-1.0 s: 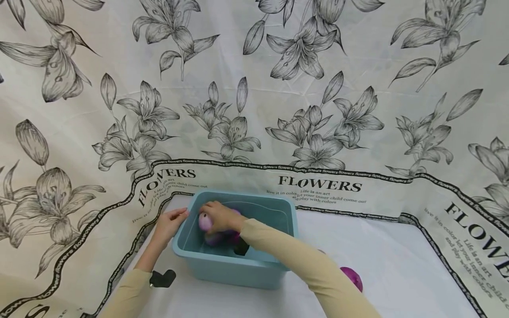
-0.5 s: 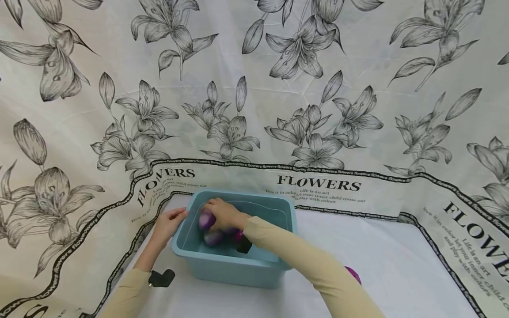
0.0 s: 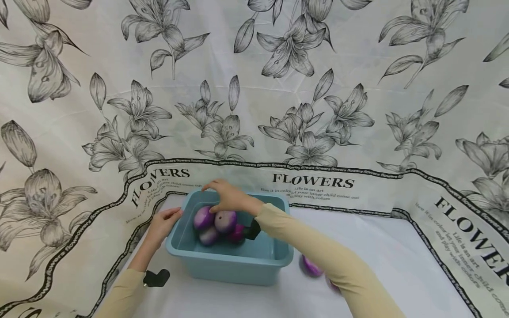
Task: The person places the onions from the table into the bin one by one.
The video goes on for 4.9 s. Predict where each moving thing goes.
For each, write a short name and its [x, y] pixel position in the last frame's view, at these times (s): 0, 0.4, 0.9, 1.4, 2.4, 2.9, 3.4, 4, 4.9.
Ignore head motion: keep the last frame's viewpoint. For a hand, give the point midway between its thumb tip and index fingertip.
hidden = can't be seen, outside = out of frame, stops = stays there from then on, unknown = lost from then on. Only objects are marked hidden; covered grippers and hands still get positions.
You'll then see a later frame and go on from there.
pale purple onion: [311, 265] [311, 265] [311, 265] [311, 265] [311, 265] [315, 261] [305, 258] [295, 259] [312, 215]
right hand: [214, 200] [232, 191] [261, 187] [291, 200] [321, 244] [318, 254] [305, 256] [297, 257] [312, 211]

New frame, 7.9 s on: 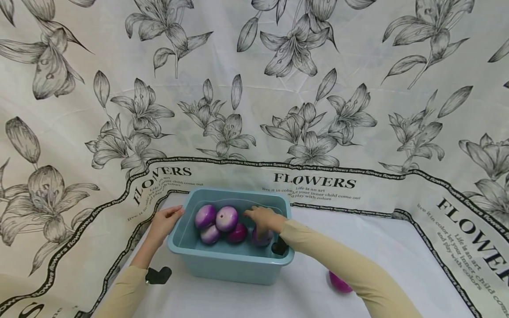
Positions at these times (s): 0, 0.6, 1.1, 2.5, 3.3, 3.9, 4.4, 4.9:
dark magenta onion: [341, 279] [341, 279] [341, 279] [343, 278] [335, 276] [332, 274] [330, 245] [311, 214]
right hand: [258, 226] [267, 213] [294, 207] [341, 264] [332, 273] [331, 272] [328, 244] [308, 213]

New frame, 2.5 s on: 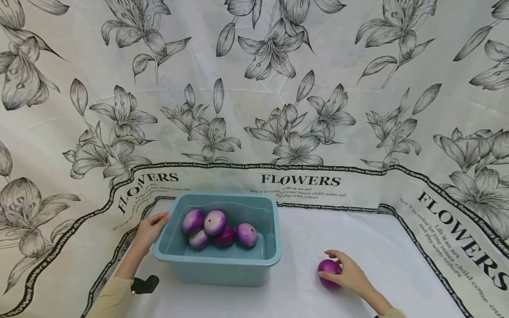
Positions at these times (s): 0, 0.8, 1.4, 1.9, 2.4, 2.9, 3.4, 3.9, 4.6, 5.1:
dark magenta onion: [330, 274] [323, 273] [319, 270] [316, 243] [295, 212] [258, 193] [232, 200] [230, 215] [234, 223] [238, 223]
right hand: [329, 260] [320, 270] [319, 269] [314, 242] [293, 212] [258, 192] [235, 202] [235, 218] [240, 224] [245, 213]

